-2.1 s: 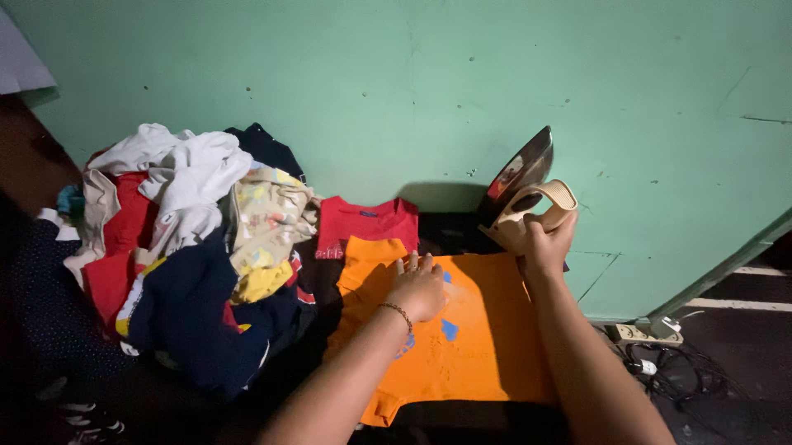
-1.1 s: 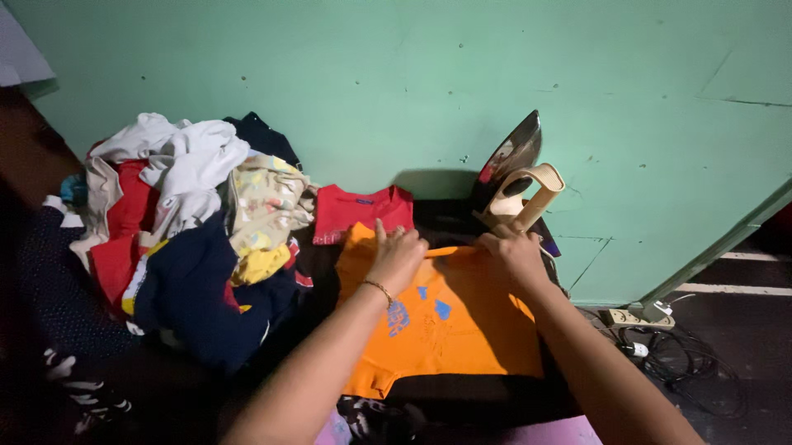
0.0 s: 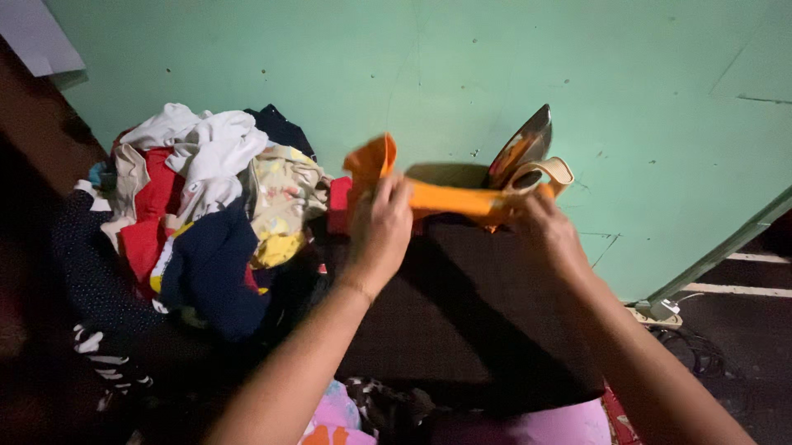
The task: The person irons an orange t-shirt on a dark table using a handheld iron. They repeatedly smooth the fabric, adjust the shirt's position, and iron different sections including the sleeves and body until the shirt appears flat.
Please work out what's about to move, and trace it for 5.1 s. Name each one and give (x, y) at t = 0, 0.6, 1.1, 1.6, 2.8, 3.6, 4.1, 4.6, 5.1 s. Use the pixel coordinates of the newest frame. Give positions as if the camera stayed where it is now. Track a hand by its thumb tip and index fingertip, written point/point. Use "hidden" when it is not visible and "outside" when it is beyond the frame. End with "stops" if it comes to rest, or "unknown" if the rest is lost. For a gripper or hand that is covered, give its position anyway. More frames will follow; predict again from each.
orange t-shirt: (439, 200) (443, 287) (442, 305) (441, 302) (445, 293) (450, 290) (448, 279) (450, 276) (441, 293)
left hand: (404, 204)/(407, 192) (382, 337)/(396, 332) (408, 323)/(399, 306) (403, 247)/(406, 237) (412, 243)/(414, 232) (445, 268)/(432, 242) (452, 297)/(434, 262) (436, 306)/(421, 270) (436, 304)/(420, 269)
right hand: (517, 220)/(514, 203) (544, 345)/(531, 327) (521, 293)/(514, 286) (493, 250)/(484, 233) (504, 245)/(510, 226) (472, 273)/(496, 243) (468, 292)/(487, 257) (470, 304)/(493, 266) (526, 207)/(568, 181)

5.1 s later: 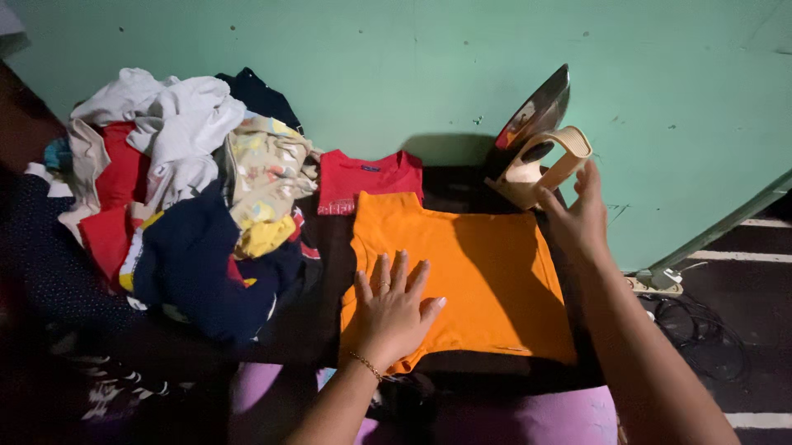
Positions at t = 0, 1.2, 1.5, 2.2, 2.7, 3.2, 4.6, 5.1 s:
cream clothes iron: (536, 148) (512, 277) (492, 276) (506, 319) (488, 324) (492, 291) (486, 293) (451, 313)
left hand: (441, 300)/(424, 260) (452, 296)/(432, 250) (438, 260)/(436, 222) (452, 301)/(451, 271) (435, 309)/(436, 278) (439, 274)/(444, 244) (434, 282)/(436, 255) (401, 309)/(397, 286)
right hand: (541, 189)/(589, 158) (462, 275)/(487, 238) (443, 272)/(450, 233) (455, 313)/(467, 274) (439, 319)/(448, 280) (450, 287)/(462, 254) (440, 299)/(453, 260) (406, 322)/(411, 282)

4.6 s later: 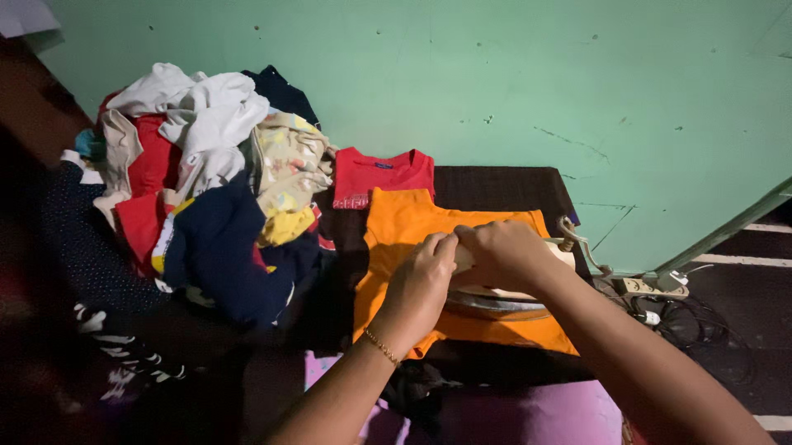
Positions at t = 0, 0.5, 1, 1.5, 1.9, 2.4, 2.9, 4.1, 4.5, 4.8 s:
cream clothes iron: (501, 277) (467, 295) (463, 298) (480, 299) (477, 295) (471, 290) (488, 272) (491, 312) (480, 307) (494, 305)
left hand: (451, 265)/(453, 238) (420, 288)/(417, 266) (414, 287)/(412, 254) (468, 279)/(465, 238) (461, 274)/(460, 238) (448, 271)/(448, 234) (469, 250)/(471, 217) (471, 292)/(469, 253) (455, 291)/(455, 250) (477, 285)/(479, 245)
right hand: (456, 283)/(469, 246) (423, 302)/(429, 265) (446, 296)/(434, 246) (486, 293)/(475, 259) (483, 281)/(478, 246) (469, 281)/(457, 253) (492, 258)/(483, 234) (489, 298)/(480, 279) (477, 296)/(469, 276) (495, 292)/(485, 269)

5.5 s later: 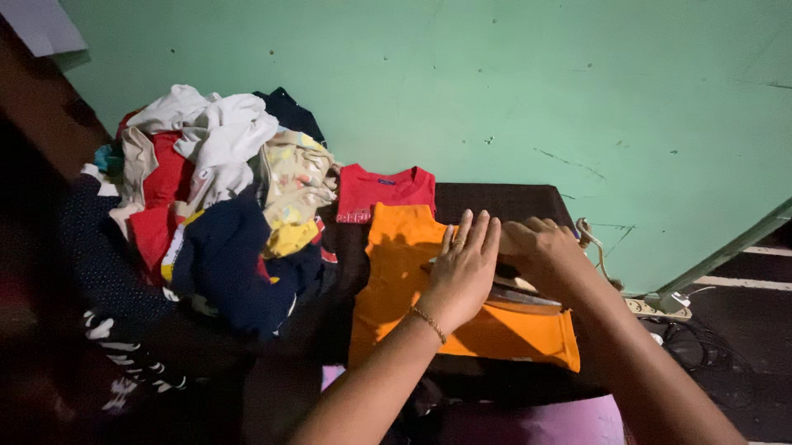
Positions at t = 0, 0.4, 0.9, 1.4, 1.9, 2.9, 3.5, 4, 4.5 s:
cream clothes iron: (507, 272) (471, 245) (433, 242) (465, 248) (439, 246) (434, 248) (435, 250) (437, 243) (516, 281)
left hand: (485, 257)/(492, 218) (440, 229)/(447, 192) (407, 229)/(410, 193) (440, 231)/(441, 195) (409, 231)/(417, 193) (406, 233)/(412, 195) (406, 237)/(413, 198) (408, 228)/(417, 191) (474, 240)/(495, 198)
right hand: (509, 262)/(507, 228) (460, 226)/(455, 208) (425, 229)/(424, 204) (457, 227)/(456, 213) (433, 229)/(433, 207) (426, 230)/(426, 206) (429, 233)/(429, 211) (430, 229)/(432, 205) (528, 294)/(500, 250)

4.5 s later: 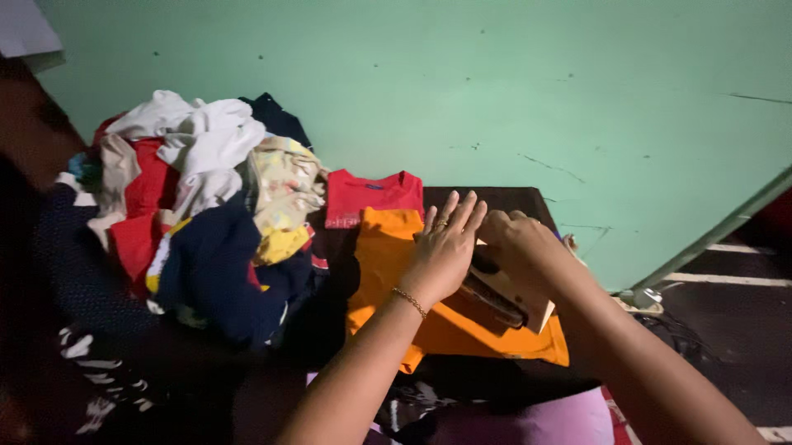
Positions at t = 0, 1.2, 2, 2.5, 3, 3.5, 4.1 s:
cream clothes iron: (502, 282) (524, 289) (542, 285) (541, 282) (536, 281) (528, 282) (488, 297)
left hand: (461, 242)/(481, 201) (447, 253)/(445, 220) (520, 228)/(527, 199) (501, 242)/(511, 203) (420, 263)/(426, 227) (425, 391)/(434, 346) (395, 391)/(417, 359)
right hand: (514, 294)/(487, 251) (496, 258)/(515, 210) (535, 252)/(543, 203) (535, 253)/(540, 206) (542, 247)/(538, 201) (528, 246)/(532, 235) (470, 292)/(471, 262)

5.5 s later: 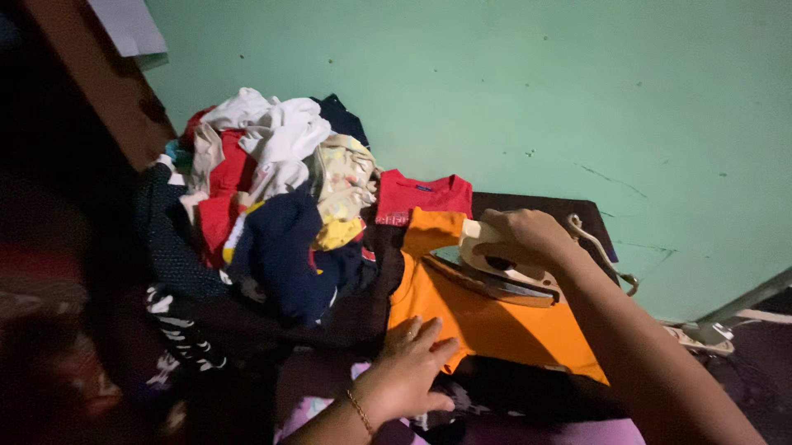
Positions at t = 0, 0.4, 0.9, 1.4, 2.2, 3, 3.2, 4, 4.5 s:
orange t-shirt: (489, 309) (489, 309) (489, 309) (489, 309) (489, 309) (489, 309) (489, 309) (506, 287) (515, 317)
cream clothes iron: (497, 263) (469, 246) (467, 247) (529, 262) (612, 214) (582, 177) (586, 180) (593, 185) (593, 185)
left hand: (448, 410)/(455, 342) (435, 405)/(449, 354) (433, 407)/(449, 356) (439, 419)/(455, 350) (451, 405)/(453, 361) (446, 387)/(461, 343) (440, 378)/(459, 343) (449, 324)/(450, 320) (455, 377)/(458, 370)
right hand: (479, 250)/(485, 224) (448, 230)/(456, 206) (448, 232)/(458, 208) (512, 242)/(527, 224) (615, 193)/(643, 184) (592, 181)/(614, 184) (595, 190)/(619, 186) (589, 376)/(572, 350) (623, 407)/(609, 390)

